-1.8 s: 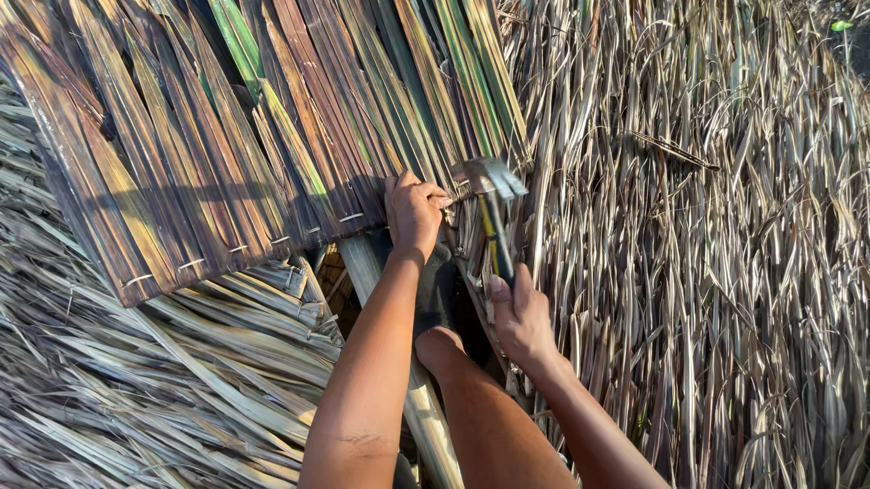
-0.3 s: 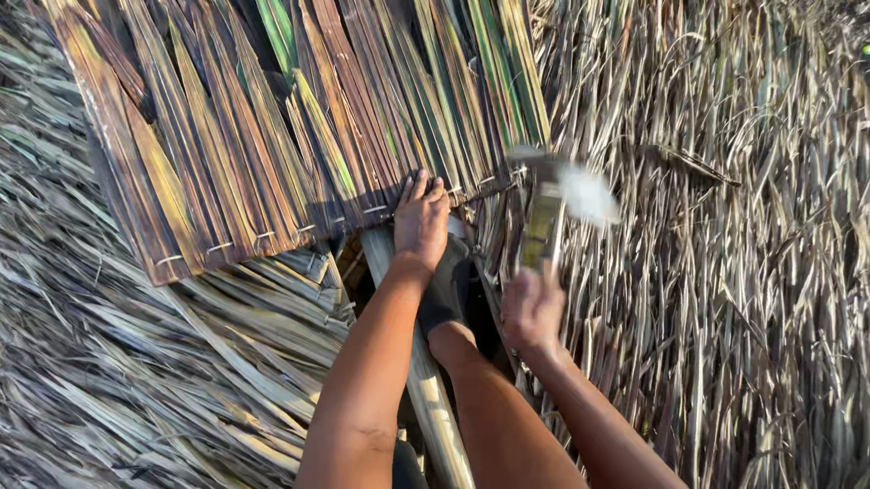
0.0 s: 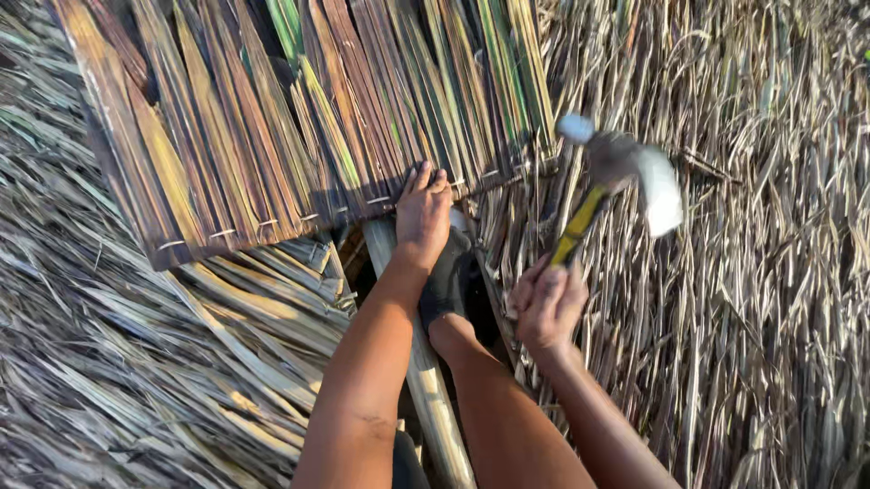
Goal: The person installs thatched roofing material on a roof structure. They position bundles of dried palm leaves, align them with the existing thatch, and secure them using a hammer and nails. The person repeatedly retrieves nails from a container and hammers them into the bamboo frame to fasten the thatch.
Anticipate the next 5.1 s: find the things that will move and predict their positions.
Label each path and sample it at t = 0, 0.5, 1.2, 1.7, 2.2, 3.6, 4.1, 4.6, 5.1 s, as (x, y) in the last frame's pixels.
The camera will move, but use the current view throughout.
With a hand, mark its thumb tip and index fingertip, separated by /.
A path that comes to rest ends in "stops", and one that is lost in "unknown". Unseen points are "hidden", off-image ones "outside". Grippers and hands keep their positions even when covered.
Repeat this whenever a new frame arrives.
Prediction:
claw hammer with yellow and black handle: (582, 224) (496, 236) outside outside outside (346, 231) (337, 215) (345, 240) (359, 245)
left hand: (441, 202)/(445, 187) (435, 207)/(433, 186) outside outside outside (226, 212)/(217, 209) (282, 188)/(281, 183) (288, 198)/(285, 195) (322, 214)/(314, 207)
right hand: (538, 253)/(524, 269) (503, 258)/(510, 285) outside outside outside (354, 267)/(377, 270) (349, 260)/(371, 264) (358, 274)/(380, 272) (365, 274)/(392, 284)

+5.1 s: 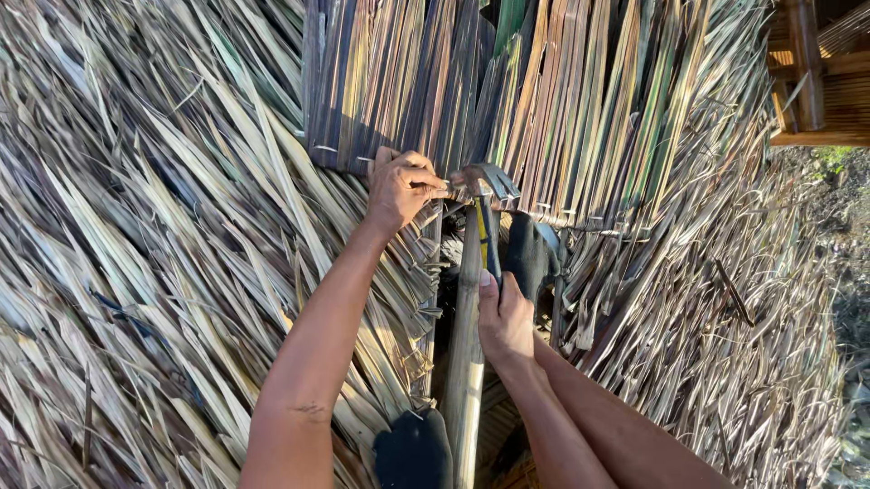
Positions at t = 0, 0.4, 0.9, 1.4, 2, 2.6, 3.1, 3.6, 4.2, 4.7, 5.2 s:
claw hammer with yellow and black handle: (488, 242) (489, 244) (478, 233) (505, 213) (479, 239) (496, 211) (726, 318) outside outside (827, 462) (692, 393)
left hand: (443, 194)/(441, 184) (449, 192)/(443, 181) (447, 188)/(442, 177) (418, 172)/(424, 165) (426, 184)/(427, 175) (422, 173)/(424, 163) (424, 248)/(429, 233) (430, 457)/(436, 429) outside (781, 476)/(768, 461) (676, 405)/(665, 389)
right hand: (487, 272)/(495, 291) (482, 274)/(490, 294) (485, 266)/(495, 278) (508, 276)/(508, 286) (491, 269)/(480, 273) (493, 252)/(496, 275) (731, 337)/(737, 374) outside outside outside outside

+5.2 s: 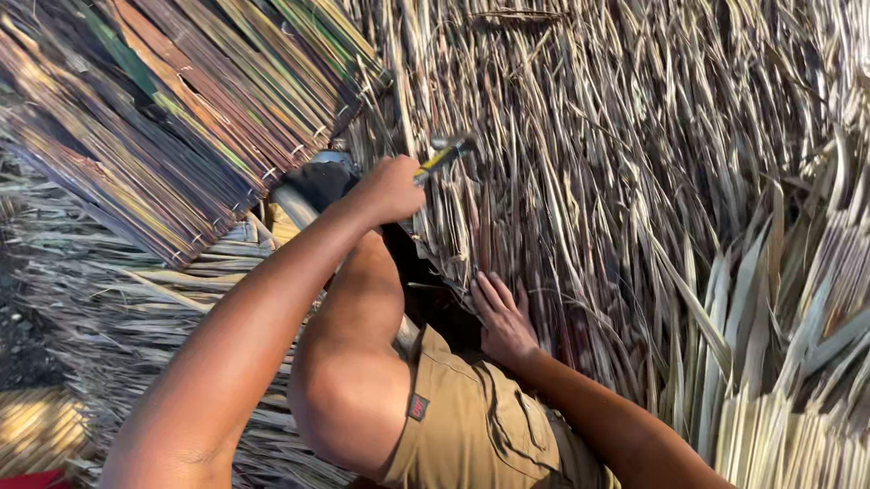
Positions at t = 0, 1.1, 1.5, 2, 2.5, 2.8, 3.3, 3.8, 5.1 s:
claw hammer with yellow and black handle: (424, 170) (410, 204) (379, 277) (383, 278) (400, 249) (425, 304) (397, 304) (379, 286) (211, 279)
left hand: (413, 190)/(413, 185) (411, 231)/(402, 222) (378, 313)/(363, 298) (372, 309)/(366, 290) (403, 273)/(397, 263) (444, 307)/(445, 314) (411, 299)/(401, 309) (398, 292)/(369, 289) (230, 309)/(225, 300)
right hand: (487, 326)/(476, 284) (484, 306)/(476, 277) (497, 359)/(501, 309) (465, 351)/(475, 296) (460, 315)/(467, 286) (463, 311)/(468, 295) (449, 310)/(456, 308) (481, 317)/(475, 299) (388, 343)/(415, 324)

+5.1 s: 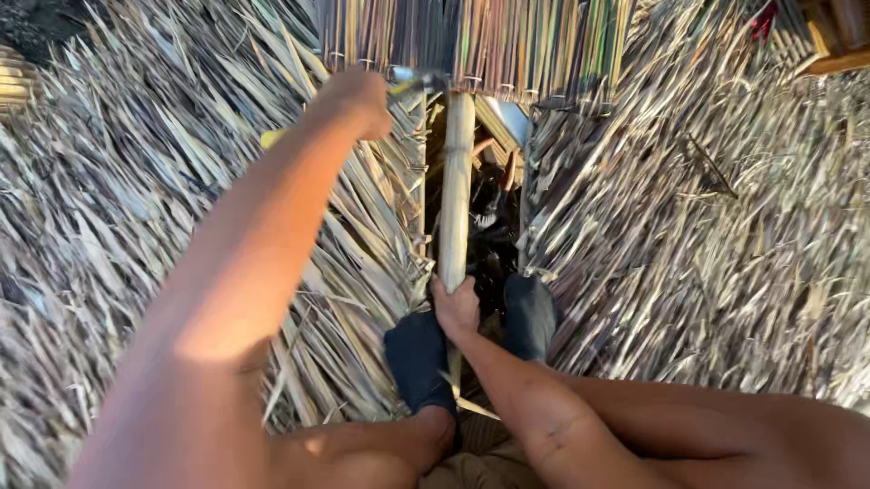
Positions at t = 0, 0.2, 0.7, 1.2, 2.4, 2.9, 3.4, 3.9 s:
claw hammer with yellow and black handle: (387, 92) (348, 130) (372, 220) (292, 205) outside outside outside outside
left hand: (374, 128)/(373, 118) (349, 150)/(343, 150) (383, 225)/(378, 224) (331, 199)/(329, 199) outside outside outside (6, 231)/(16, 229)
right hand: (433, 276)/(458, 282) (432, 277)/(459, 283) (437, 270)/(464, 276) (341, 208)/(351, 216) outside outside outside outside

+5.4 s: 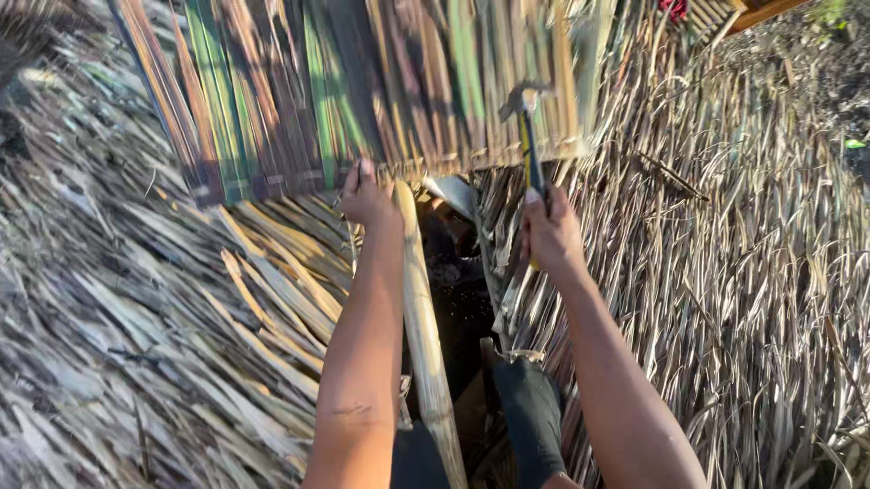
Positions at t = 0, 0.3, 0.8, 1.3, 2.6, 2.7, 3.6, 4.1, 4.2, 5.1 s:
claw hammer with yellow and black handle: (531, 163) (515, 210) (517, 210) (517, 224) (525, 210) (524, 208) (539, 215) (503, 218) (510, 226) outside
palm thatch panel with green and orange leaves: (367, 82) (381, 110) (375, 108) (371, 121) (371, 121) (372, 124) (369, 131) (371, 102) stops
left hand: (362, 164)/(360, 161) (371, 193)/(368, 190) (469, 178)/(469, 172) (475, 185)/(478, 183) (423, 181)/(421, 190) (427, 185)/(424, 196) (428, 192)/(428, 207) (430, 203)/(429, 207) (416, 203)/(418, 206) outside
right hand: (527, 195)/(528, 210) (511, 231)/(513, 245) (511, 234)/(515, 257) (510, 248)/(510, 263) (524, 224)/(527, 250) (524, 232)/(526, 257) (522, 240)/(516, 253) (499, 250)/(501, 269) (499, 246)/(501, 261) outside

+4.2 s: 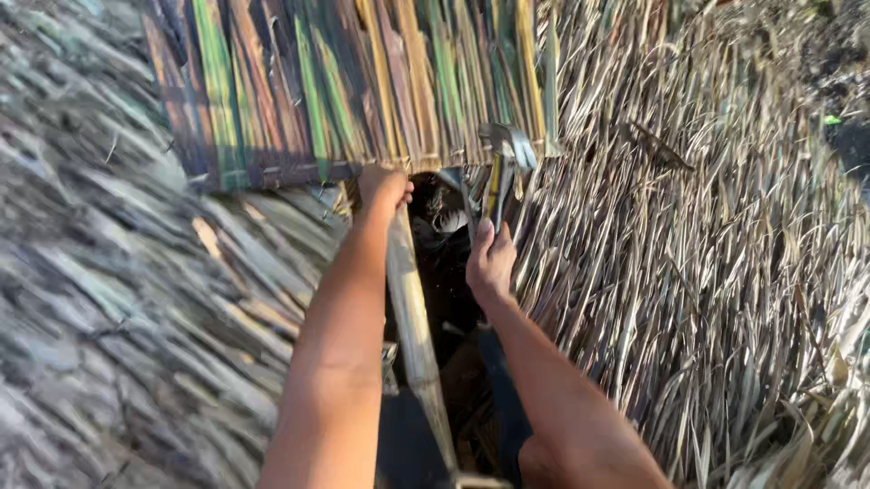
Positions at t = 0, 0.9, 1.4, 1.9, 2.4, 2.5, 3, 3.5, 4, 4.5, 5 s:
claw hammer with yellow and black handle: (496, 194) outside outside outside (345, 197) (373, 192) (384, 200) (363, 194) (369, 196) (383, 196) (370, 187)
left hand: (399, 170)/(401, 174) outside outside outside (264, 261)/(267, 258) (290, 251)/(299, 247) (324, 171)/(322, 168) (323, 168)/(325, 167) (324, 167)/(326, 167) (283, 159)/(278, 166) (278, 149)/(275, 157)
right hand: (485, 215)/(486, 230) outside outside outside (347, 210)/(377, 237) (379, 213)/(399, 223) (392, 221)/(412, 219) (366, 221)/(386, 231) (372, 220)/(394, 231) (388, 221)/(408, 238) (378, 209)/(401, 233)

